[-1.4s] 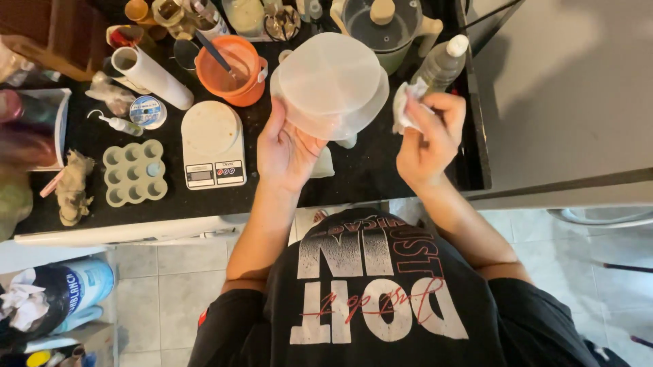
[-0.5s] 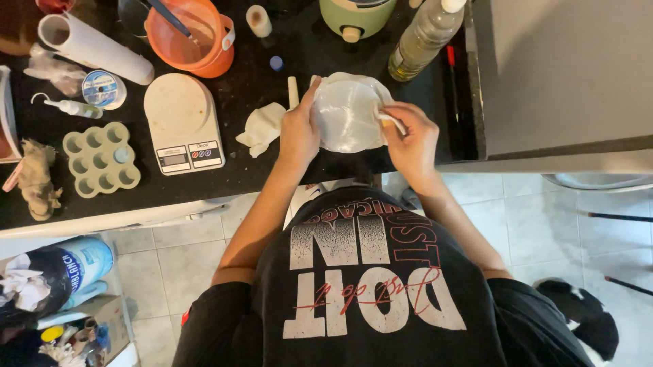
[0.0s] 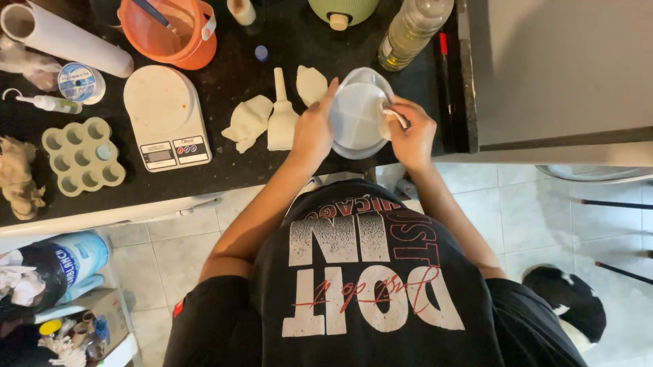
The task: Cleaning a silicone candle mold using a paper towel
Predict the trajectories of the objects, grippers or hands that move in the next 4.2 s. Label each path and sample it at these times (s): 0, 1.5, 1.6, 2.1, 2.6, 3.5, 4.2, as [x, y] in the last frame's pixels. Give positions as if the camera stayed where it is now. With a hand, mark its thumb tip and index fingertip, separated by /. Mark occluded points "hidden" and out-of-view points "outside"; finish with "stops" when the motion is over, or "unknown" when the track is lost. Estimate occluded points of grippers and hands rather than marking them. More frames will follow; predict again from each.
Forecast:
round translucent silicone mold: [360, 113] [345, 152] stops
crumpled paper towel: [391, 118] [338, 91] [322, 83] [334, 84] [351, 98] [299, 132] [307, 137]
white floppy silicone candle mold: [311, 85] [308, 91] [305, 92] [289, 99] [298, 112] [268, 107] [268, 109]
left hand: [323, 112]/[335, 80] [266, 138]/[267, 131] [263, 144]/[265, 138] [275, 105]/[276, 99] [296, 105]/[304, 98] [268, 112]/[285, 109] [259, 105]/[280, 101]
right hand: [392, 117]/[387, 106] [335, 90]/[325, 76] [318, 83]/[313, 75] [334, 85]/[327, 75] [345, 106]/[338, 90] [314, 130]/[297, 123] [324, 144]/[307, 130]

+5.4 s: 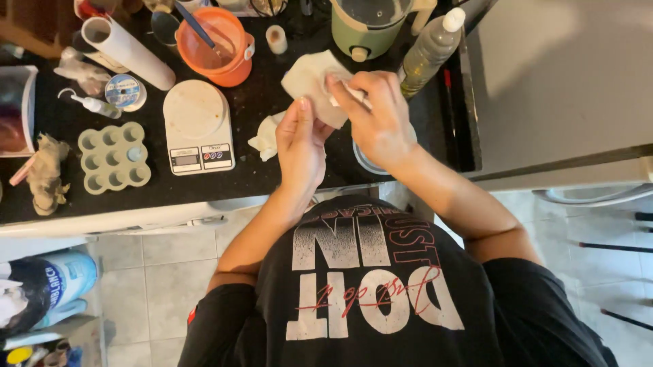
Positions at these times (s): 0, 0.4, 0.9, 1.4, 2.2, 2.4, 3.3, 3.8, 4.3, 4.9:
crumpled paper towel: [343, 90] [370, 109] [337, 108] [366, 104] [343, 115] [348, 104] [364, 107] [363, 100] [295, 93] [301, 121]
white floppy silicone candle mold: [317, 87] [316, 93] [318, 88] [327, 92] [320, 90] [319, 92] [317, 96] [299, 86] [266, 80] [267, 82]
left hand: [301, 96]/[322, 101] [291, 104]/[308, 104] [303, 99]/[326, 92] [303, 94]/[326, 94] [299, 100]/[322, 99] [297, 98]/[322, 96] [349, 131]/[353, 104] [263, 104]/[288, 101] [235, 93]/[257, 78] [232, 89]/[255, 71]
right hand: [349, 93]/[332, 83] [380, 108]/[365, 100] [347, 110]/[333, 100] [379, 105]/[362, 97] [349, 118]/[337, 111] [360, 108]/[343, 100] [354, 95]/[350, 87] [359, 95]/[355, 86] [302, 79]/[284, 69] [312, 119]/[296, 114]

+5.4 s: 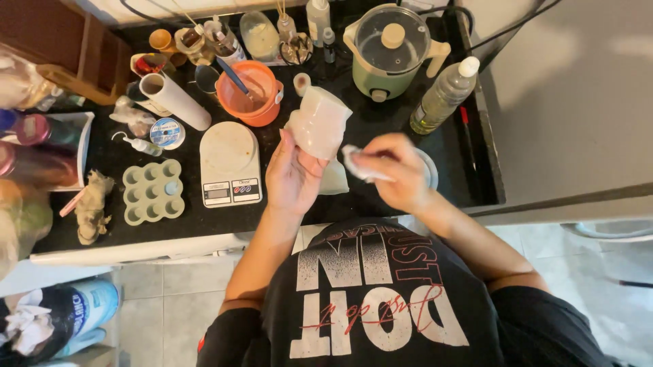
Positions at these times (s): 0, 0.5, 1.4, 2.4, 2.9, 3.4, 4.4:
crumpled paper towel: [360, 165] [365, 147] [368, 155] [352, 152] [337, 157] [346, 142] [360, 126]
white floppy silicone candle mold: [319, 122] [316, 130] [339, 135] [345, 132] [346, 128] [343, 124] [338, 136]
left hand: [281, 130]/[305, 116] [351, 176]/[336, 144] [314, 149]/[328, 167] [312, 143]/[337, 138] [310, 140]/[336, 133] [311, 138]/[336, 134] [315, 147]/[335, 139]
right hand: [364, 160]/[353, 158] [360, 143]/[354, 136] [379, 152]/[368, 150] [366, 149]/[354, 146] [353, 158]/[339, 154] [360, 142]/[347, 133] [372, 130]/[358, 119]

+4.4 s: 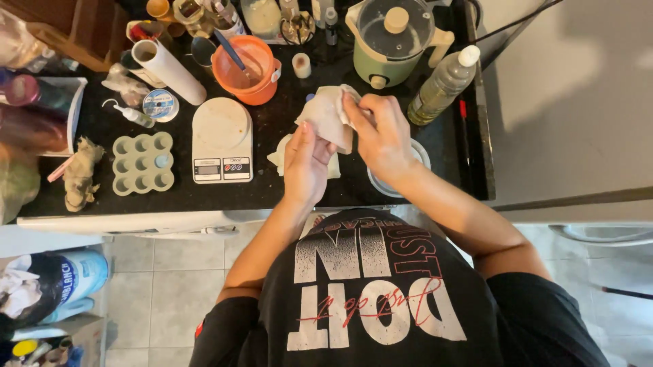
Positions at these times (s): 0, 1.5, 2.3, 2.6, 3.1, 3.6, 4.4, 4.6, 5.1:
crumpled paper towel: [348, 105] [350, 120] [355, 131] [344, 151] [347, 146] [385, 123] [367, 136] [367, 123] [364, 123]
white floppy silicone candle mold: [326, 116] [323, 114] [330, 106] [333, 105] [336, 103] [341, 109] [343, 120] stops
left hand: [302, 126]/[324, 119] [311, 125]/[326, 141] [312, 109]/[332, 114] [311, 115]/[325, 110] [313, 108]/[331, 104] [314, 110]/[341, 109] [338, 143]/[354, 144] [338, 138]/[344, 155] [340, 135]/[358, 121]
right hand: [360, 110]/[346, 98] [360, 115]/[348, 105] [363, 127]/[352, 116] [351, 148]/[339, 138] [357, 147]/[344, 139] [374, 122]/[379, 113] [382, 134]/[363, 126] [385, 124]/[366, 110] [380, 124]/[363, 110]

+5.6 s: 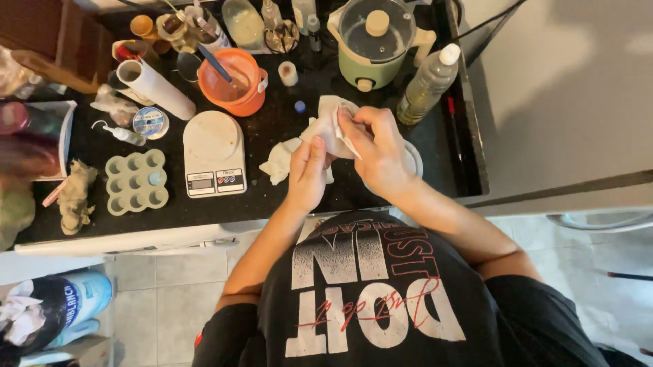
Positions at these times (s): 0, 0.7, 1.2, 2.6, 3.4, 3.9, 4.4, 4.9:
crumpled paper towel: [344, 128] [342, 139] [340, 143] [327, 135] [371, 130] [355, 136] [359, 138] [337, 154]
white floppy silicone candle mold: [330, 122] [339, 118] [330, 111] [315, 111] [328, 126] [321, 118] [319, 116] [330, 116]
left hand: [313, 145]/[334, 143] [321, 132]/[342, 136] [303, 125]/[327, 121] [299, 132]/[323, 122] [316, 134]/[325, 125] [306, 143]/[324, 134] [297, 125]/[328, 126] [294, 116]/[334, 118]
right hand: [356, 127]/[343, 112] [358, 139]/[339, 130] [358, 147]/[341, 141] [340, 132]/[325, 132] [362, 129]/[363, 117] [353, 128]/[346, 115] [376, 135]/[357, 124] [349, 155]/[334, 151]

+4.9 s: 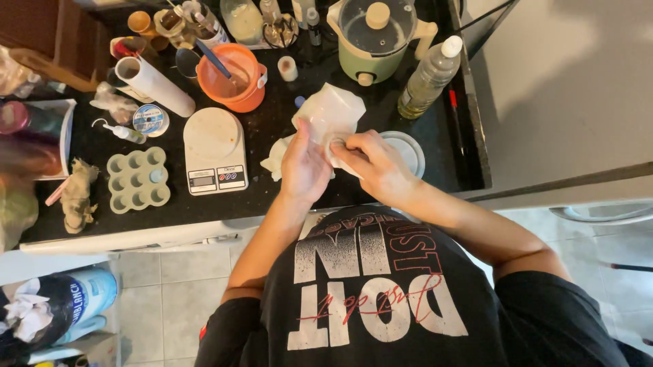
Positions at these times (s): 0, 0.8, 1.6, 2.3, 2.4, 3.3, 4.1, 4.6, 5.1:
crumpled paper towel: [338, 153] [331, 143] [358, 142] [334, 138] [351, 139] [342, 142] [359, 140] [358, 128] [322, 155]
white floppy silicone candle mold: [330, 115] [316, 111] [318, 117] [329, 114] [326, 119] [321, 113] [326, 116] [319, 132] [317, 128]
left hand: [294, 117]/[333, 118] [295, 131]/[323, 111] [280, 127]/[314, 103] [298, 131]/[333, 120] [291, 127]/[326, 110] [302, 122]/[323, 134] [304, 133]/[330, 128] [254, 125]/[314, 111] [252, 131]/[327, 129]
right hand: [350, 154]/[335, 151] [344, 143]/[328, 133] [369, 146]/[356, 139] [349, 138]/[329, 130] [365, 134]/[345, 129] [359, 139]/[341, 134] [374, 144]/[352, 135] [356, 115]/[337, 112] [332, 145]/[320, 151]

